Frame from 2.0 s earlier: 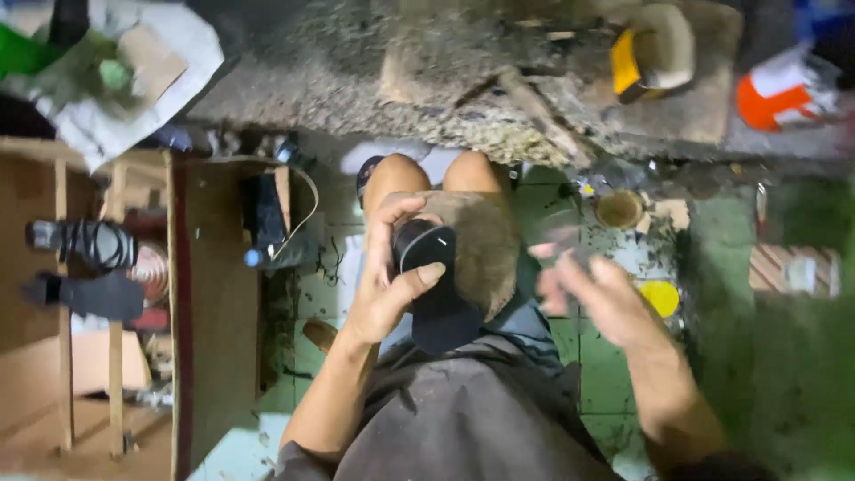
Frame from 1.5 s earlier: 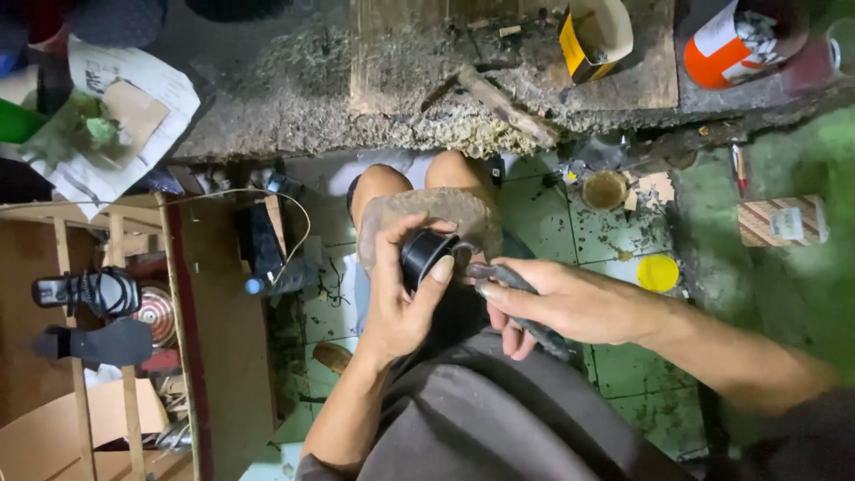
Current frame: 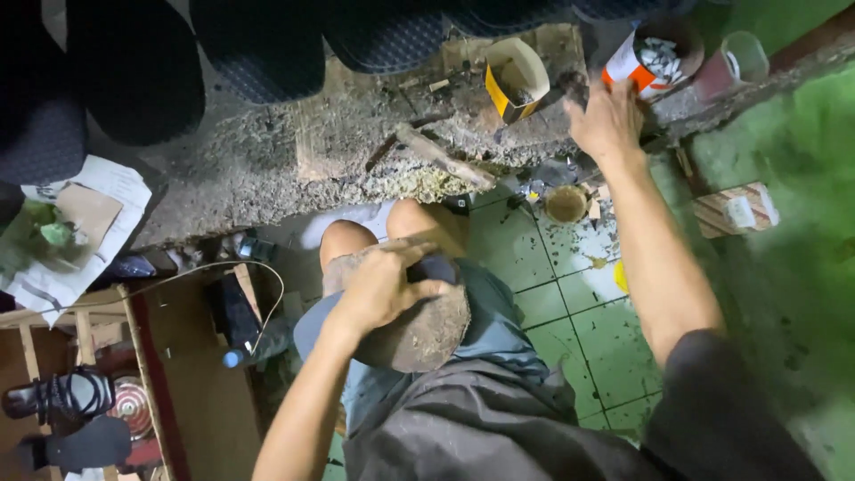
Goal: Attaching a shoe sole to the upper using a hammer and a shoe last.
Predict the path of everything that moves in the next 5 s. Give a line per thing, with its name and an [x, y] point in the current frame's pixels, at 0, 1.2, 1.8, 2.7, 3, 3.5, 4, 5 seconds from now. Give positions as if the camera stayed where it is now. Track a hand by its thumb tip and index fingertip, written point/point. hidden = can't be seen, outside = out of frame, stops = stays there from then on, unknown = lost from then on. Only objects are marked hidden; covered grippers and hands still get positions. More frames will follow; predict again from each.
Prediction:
black heeled shoe sole: [374, 297] [355, 318] [350, 327] [347, 326] [351, 328] stops
wooden-handled cobbler's hammer: [438, 155] [438, 155] [438, 155] [438, 155] [429, 139] [559, 350] [490, 349] [412, 151]
dark metal pincers: [577, 91] hidden [578, 114] stops
left hand: [451, 299]/[435, 253] [392, 330]/[382, 277] [390, 334]/[382, 282] [394, 333]/[375, 280] [395, 329]/[375, 277] [394, 329]/[376, 278] [394, 330]/[376, 279] [411, 316]/[373, 279]

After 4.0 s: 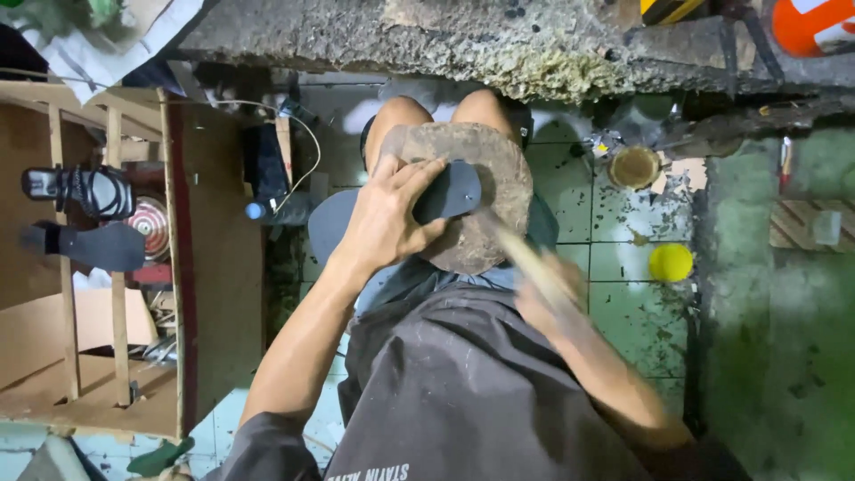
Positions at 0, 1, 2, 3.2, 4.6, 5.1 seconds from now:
wooden-handled cobbler's hammer: [537, 274] [534, 18] [534, 18] [534, 18] [525, 40] [573, 197]
left hand: [441, 224]/[442, 162] [468, 211]/[441, 159] [474, 216]/[453, 152] [467, 218]/[438, 141] [454, 221]/[434, 154] [453, 223]/[433, 152]
right hand: [530, 282]/[536, 279] outside [552, 75]/[537, 85] [477, 173]/[474, 172] [532, 81]/[532, 80] [571, 247]/[568, 254]

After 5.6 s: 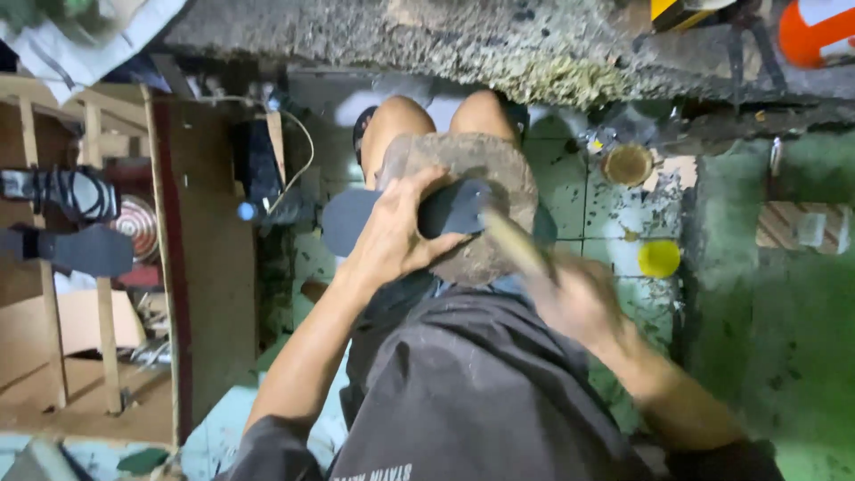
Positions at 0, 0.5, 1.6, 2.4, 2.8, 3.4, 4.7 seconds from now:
black heeled shoe sole: [406, 215] [410, 224] [444, 192] [411, 218] [417, 219] [421, 214] [417, 220]
wooden-handled cobbler's hammer: [524, 254] [551, 32] [569, 26] [569, 26] [569, 26] [569, 26] [551, 193]
left hand: [456, 245]/[441, 176] [466, 242]/[469, 195] [475, 216]/[451, 148] [472, 193]/[475, 192] [468, 194]/[475, 198] [476, 227]/[461, 166] [463, 226]/[441, 167]
right hand: [528, 272]/[539, 267] [524, 64]/[554, 82] outside [487, 180]/[482, 156] [488, 196]/[482, 183] [493, 196]/[485, 193] [542, 208]/[550, 213]

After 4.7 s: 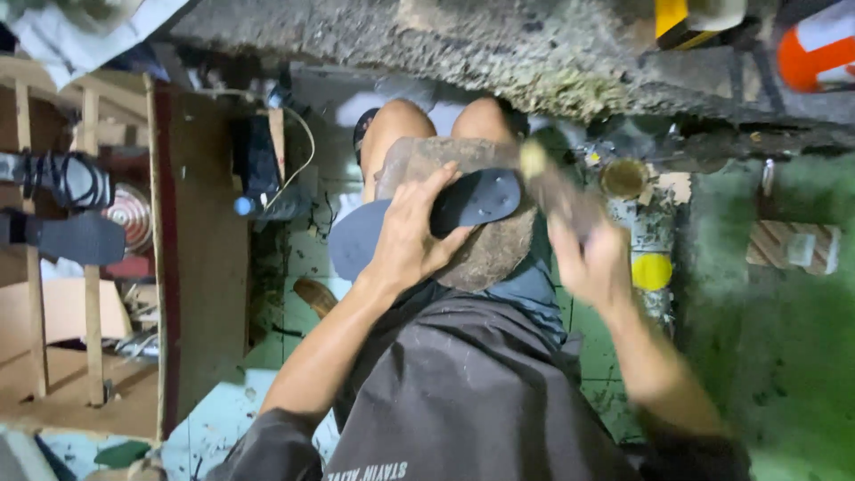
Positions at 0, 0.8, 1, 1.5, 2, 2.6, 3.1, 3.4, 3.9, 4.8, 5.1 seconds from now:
wooden-handled cobbler's hammer: [561, 198] [590, 289] [515, 255] outside [571, 19] [571, 19] [571, 19] [571, 19] outside [521, 233] [562, 293]
left hand: [469, 226]/[451, 166] [473, 228]/[456, 167] [470, 226]/[452, 173] [476, 224]/[484, 209] [478, 227]/[484, 209] [470, 233]/[454, 179] [469, 234]/[449, 181] [472, 230]/[455, 176] stops
right hand: [548, 213]/[556, 217] [571, 267]/[576, 259] [530, 268]/[532, 269] outside/[574, 26] [689, 23]/[673, 19] [535, 150]/[532, 145] [481, 184]/[475, 179] [484, 189]/[475, 187] [545, 23]/outside [494, 226]/[506, 223] [512, 264]/[523, 249]

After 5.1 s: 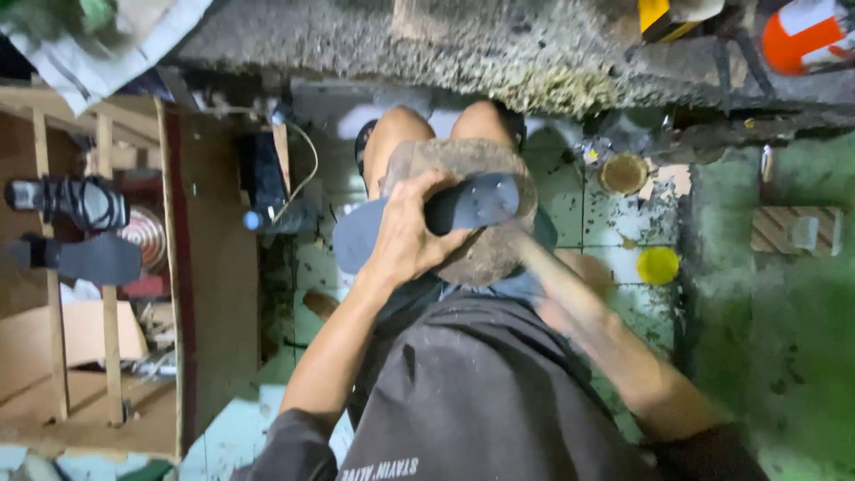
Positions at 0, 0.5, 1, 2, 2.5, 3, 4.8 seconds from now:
black heeled shoe sole: [426, 216] [417, 228] [420, 221] [597, 242] [637, 359] [657, 352] hidden
wooden-handled cobbler's hammer: [561, 287] [515, 195] [565, 39] stops
round flat stone slab: [460, 211] [460, 211] [460, 211] [467, 202] [507, 204] [510, 195] [462, 215]
left hand: [464, 235]/[443, 178] [465, 237]/[444, 185] [468, 242]/[460, 199] [584, 269]/[581, 221] [575, 264]/[573, 243] [564, 252]/[568, 232] [498, 234]/[518, 197]
right hand: [511, 263]/[520, 247] [523, 207]/[543, 204] [472, 213]/[472, 149] [611, 288]/[613, 280] [653, 366]/[644, 367] [568, 358]/[567, 361] [586, 244]/[645, 174]

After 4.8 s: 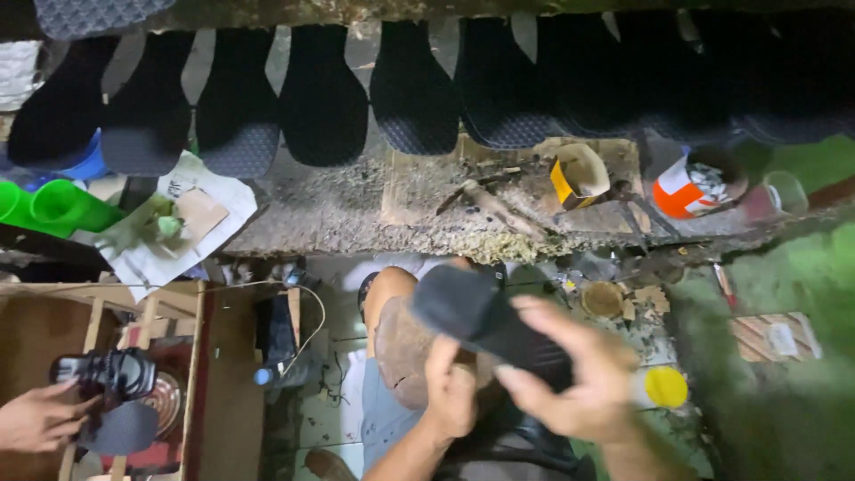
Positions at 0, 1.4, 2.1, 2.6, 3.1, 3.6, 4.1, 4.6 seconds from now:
black heeled shoe sole: [494, 327] [399, 359] [389, 368] [394, 358] [398, 357] [397, 354] stops
left hand: [460, 362]/[474, 329] [445, 361]/[441, 323] [442, 356]/[445, 346] [442, 391]/[449, 395] [449, 362]/[430, 311] stops
right hand: [513, 364]/[538, 309] [576, 179]/[572, 176] [456, 354]/[445, 339] [459, 389]/[455, 378] [478, 335]/[474, 330] [467, 334]/[462, 330] [468, 333]/[457, 328] [461, 341]/[455, 334]

